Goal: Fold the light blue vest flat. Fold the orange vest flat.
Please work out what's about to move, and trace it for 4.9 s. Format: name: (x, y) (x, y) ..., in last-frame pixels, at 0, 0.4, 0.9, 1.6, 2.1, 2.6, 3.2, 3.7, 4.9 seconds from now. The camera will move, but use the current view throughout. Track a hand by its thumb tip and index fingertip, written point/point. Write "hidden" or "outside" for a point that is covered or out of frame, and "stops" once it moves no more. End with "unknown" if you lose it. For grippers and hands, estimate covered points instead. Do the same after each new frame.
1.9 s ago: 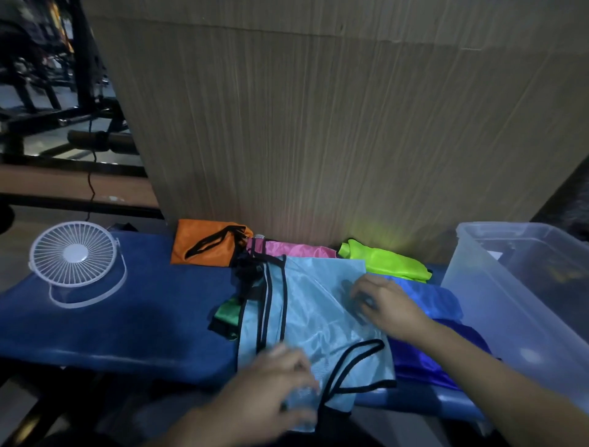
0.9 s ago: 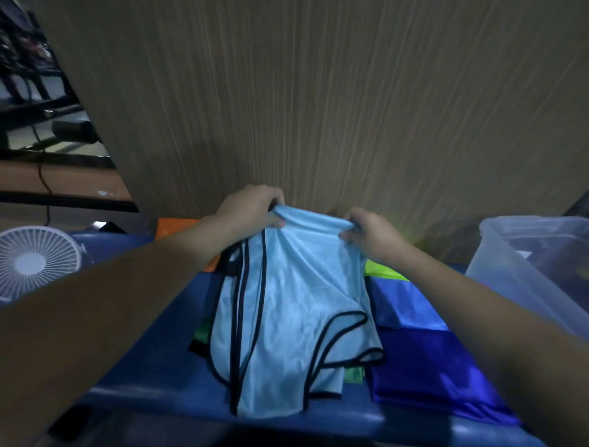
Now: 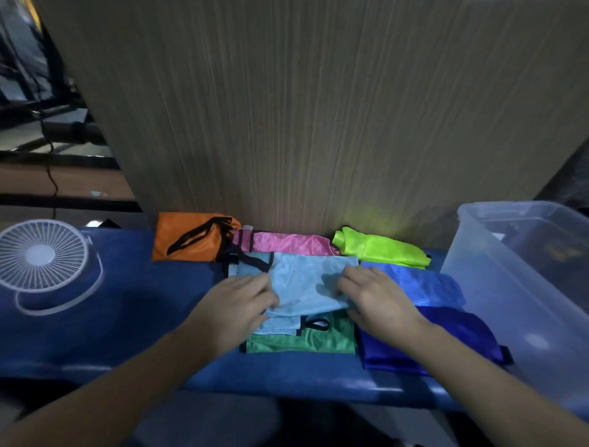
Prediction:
light blue vest: (299, 288) (298, 295) (296, 297) (295, 314) (300, 298) (306, 300) (297, 305) (290, 309) (272, 308)
orange vest: (194, 237) (194, 237) (194, 237) (194, 237) (194, 237) (194, 237) (194, 237) (194, 237) (175, 233)
left hand: (265, 321)/(271, 312) (279, 271)/(277, 273) (282, 274)/(279, 258) (275, 306)/(268, 273) (278, 273)/(278, 249) (248, 284)/(280, 280) (269, 311)/(268, 307) (272, 306)/(279, 273) (172, 236)/(158, 222)
right hand: (355, 311)/(343, 295) (334, 283)/(333, 277) (326, 267)/(316, 253) (346, 296)/(336, 285) (343, 271)/(343, 264) (354, 300)/(334, 285) (336, 332)/(323, 307) (311, 326)/(313, 287) (195, 248)/(197, 219)

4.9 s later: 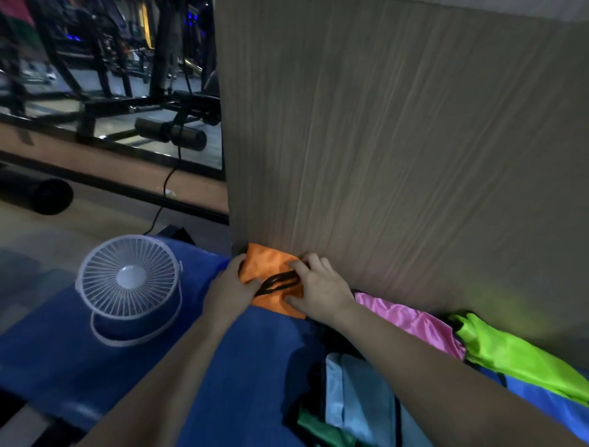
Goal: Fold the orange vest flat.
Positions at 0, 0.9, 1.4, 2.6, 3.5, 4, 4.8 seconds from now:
orange vest: (272, 279) (265, 334) hidden hidden hidden hidden hidden
left hand: (262, 277)/(248, 255) (291, 311)/(259, 245) unknown
right hand: (284, 298)/(290, 261) (281, 370)/(276, 309) unknown

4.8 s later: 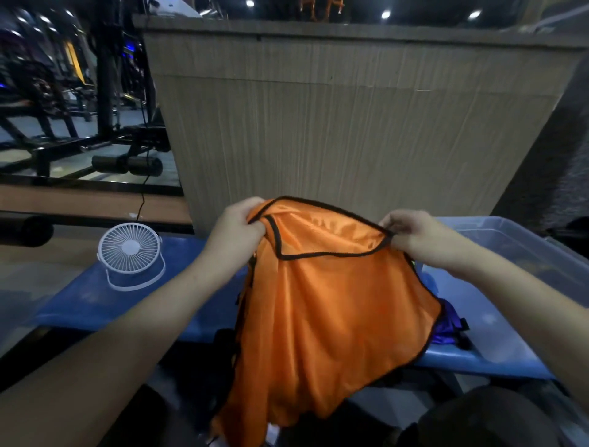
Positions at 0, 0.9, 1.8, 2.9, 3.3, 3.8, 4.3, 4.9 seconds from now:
orange vest: (322, 313) (350, 317) (287, 322) (328, 313) (287, 332) (302, 332) (339, 311) (331, 324)
left hand: (263, 224)/(279, 222) (337, 299)/(317, 281) (295, 254)/(294, 242) (259, 312)/(258, 302) (283, 233)/(302, 226) (302, 238)/(311, 218) (326, 326)/(306, 299) (263, 305)/(266, 303)
right hand: (390, 243)/(378, 237) (334, 229)/(346, 226) (342, 284)/(331, 249) (368, 245)/(359, 225) (337, 285)/(317, 258) (298, 245)/(305, 245) (329, 206)/(330, 204) (364, 183)/(362, 193)

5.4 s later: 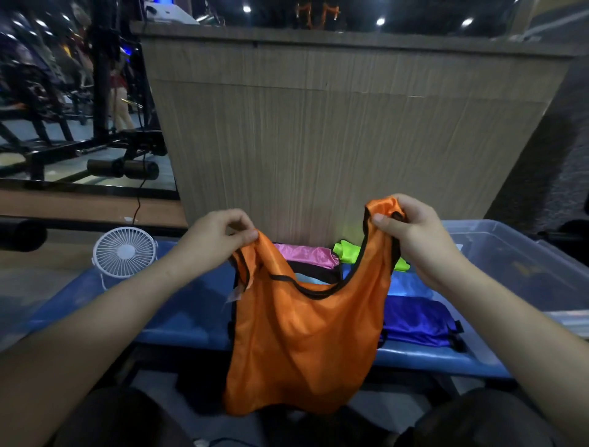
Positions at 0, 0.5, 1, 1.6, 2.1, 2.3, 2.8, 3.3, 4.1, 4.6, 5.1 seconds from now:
orange vest: (308, 336) (302, 346) (313, 356) (317, 343) (297, 342) (293, 342) (303, 351) (303, 358) (303, 343) (294, 351) (303, 350)
left hand: (255, 230)/(252, 234) (273, 234)/(281, 241) (297, 250)/(302, 230) (299, 270)/(323, 237) (266, 205)/(253, 222) (252, 195)/(236, 214) (286, 232)/(291, 234) (273, 227)/(272, 235) (223, 226)/(205, 237) (257, 214)/(247, 231) (320, 241)/(317, 251)
right hand: (372, 218)/(374, 216) (343, 229)/(356, 232) (298, 284)/(300, 261) (315, 247)/(322, 255) (357, 248)/(356, 237) (380, 245)/(373, 237) (359, 239)/(357, 236) (366, 245)/(356, 231) (403, 226)/(404, 223) (384, 244)/(386, 249) (325, 249)/(315, 253)

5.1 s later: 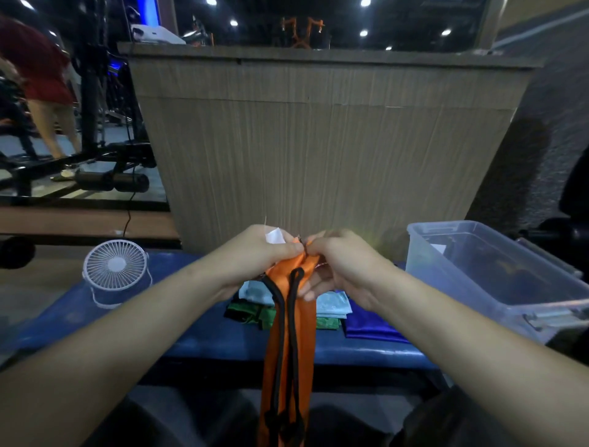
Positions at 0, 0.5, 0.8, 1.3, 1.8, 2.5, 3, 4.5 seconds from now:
orange vest: (290, 350) (302, 358) (297, 351) (272, 342) (290, 338) (293, 321) (297, 212) (296, 268)
left hand: (303, 246)/(301, 255) (318, 291)/(312, 268) (285, 261)/(309, 256) (265, 216)/(288, 209) (240, 209)/(251, 206) (238, 175)/(238, 166) (257, 55)/(264, 42) (274, 194)/(286, 189)
right hand: (308, 253)/(298, 257) (309, 247)/(297, 241) (313, 266)/(298, 245) (284, 335)/(274, 305) (308, 294)/(326, 284) (321, 265)/(327, 268) (325, 154)/(329, 153) (328, 243)/(325, 238)

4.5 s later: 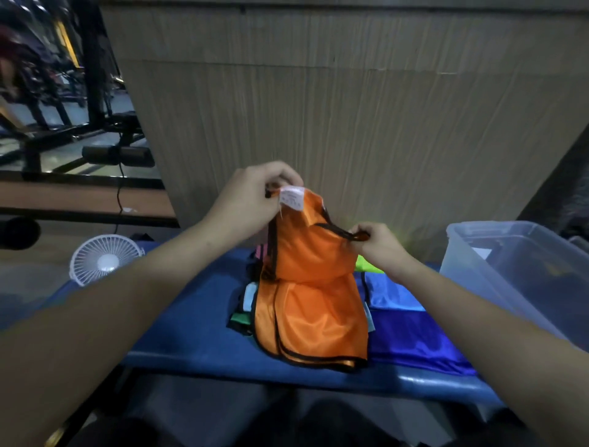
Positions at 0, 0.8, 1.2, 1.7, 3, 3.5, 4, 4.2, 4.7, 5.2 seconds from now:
orange vest: (311, 286) (316, 307) (310, 305) (312, 309) (309, 255) (311, 262) (313, 272) (315, 272) (316, 276) (322, 289)
left hand: (285, 197)/(301, 190) (281, 281)/(301, 276) (291, 357)/(311, 353) (296, 240)/(295, 239) (293, 191)/(290, 183) (295, 243)/(295, 237) (295, 290)/(298, 289) (287, 251)/(291, 254) (294, 269)/(286, 254) (280, 280)/(303, 264)
right hand: (350, 249)/(347, 244) (354, 275)/(347, 266) (352, 314)/(344, 304) (341, 257)/(333, 251) (341, 204)/(338, 200) (351, 244)/(341, 235) (346, 297)/(337, 284) (337, 265)/(335, 262) (331, 270)/(326, 250) (356, 278)/(336, 260)

